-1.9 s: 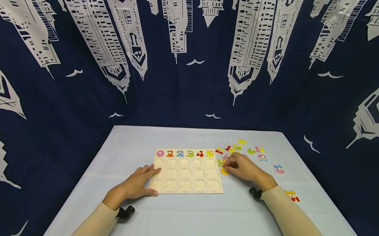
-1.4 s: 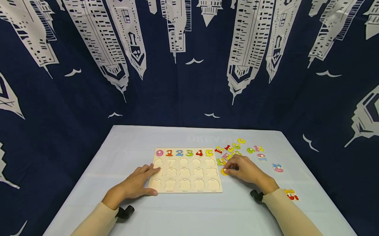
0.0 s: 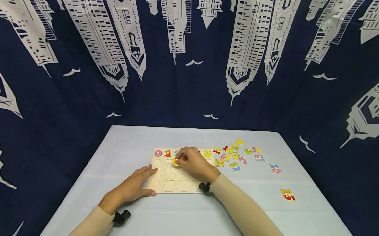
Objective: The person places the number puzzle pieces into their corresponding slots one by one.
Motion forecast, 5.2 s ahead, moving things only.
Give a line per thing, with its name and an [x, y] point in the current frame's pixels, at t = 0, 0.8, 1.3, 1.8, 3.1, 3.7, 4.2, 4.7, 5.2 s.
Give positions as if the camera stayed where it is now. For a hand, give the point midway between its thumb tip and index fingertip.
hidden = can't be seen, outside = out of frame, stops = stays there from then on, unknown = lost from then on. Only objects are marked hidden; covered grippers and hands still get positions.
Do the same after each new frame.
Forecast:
orange-yellow number 6 puzzle piece: [176, 163] [156, 164] stops
right hand: [180, 161] [161, 162] [161, 162] [161, 162] [161, 162] [174, 160] [206, 165] [230, 168] [244, 161]

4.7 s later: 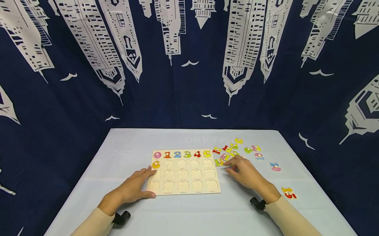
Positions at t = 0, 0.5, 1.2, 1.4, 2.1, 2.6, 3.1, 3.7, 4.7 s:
pink number 7 puzzle piece: [242, 159] [242, 159] [242, 158] [242, 158] [237, 155] [198, 157] [170, 162] stops
right hand: [229, 168] [243, 161] [246, 159] [246, 158] [239, 155] [203, 156] [177, 161] [174, 163] [182, 162]

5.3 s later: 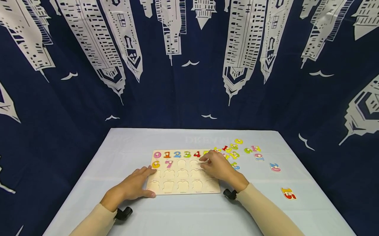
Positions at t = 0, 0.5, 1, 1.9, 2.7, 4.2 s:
yellow number 8 puzzle piece: [239, 141] [239, 141] [239, 141] [236, 142] [192, 160] [181, 164]
right hand: [205, 164] [223, 163] [240, 143] [240, 140] [194, 159] [185, 163]

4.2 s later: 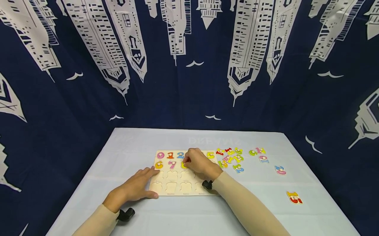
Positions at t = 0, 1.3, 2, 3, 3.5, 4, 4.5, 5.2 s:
green number 9 puzzle piece: [253, 153] [253, 153] [253, 153] [248, 151] [238, 154] [217, 158] [197, 164] [196, 165]
right hand: [188, 164] [223, 151] [251, 150] [253, 150] [240, 152] [221, 158] [202, 165] [202, 165]

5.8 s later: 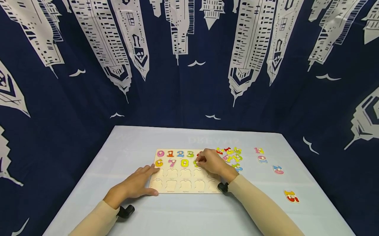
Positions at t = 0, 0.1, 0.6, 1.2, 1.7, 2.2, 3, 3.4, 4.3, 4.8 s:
blue and pink number 10 puzzle piece: [262, 159] [262, 159] [262, 159] [262, 159] [261, 158] [255, 156] [220, 162] [211, 163] stops
right hand: [201, 163] [202, 163] [225, 155] [260, 156] [266, 158] [259, 156] [225, 163] [216, 164] [215, 163] [232, 155]

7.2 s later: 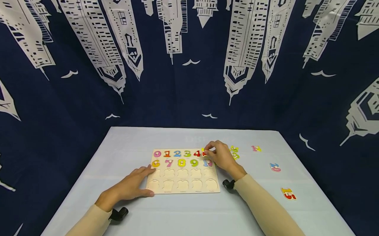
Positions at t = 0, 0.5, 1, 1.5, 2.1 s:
yellow and red number 11 puzzle piece: [205, 152] [172, 171] [157, 175] stops
right hand: [208, 152] [177, 169] [161, 174] stops

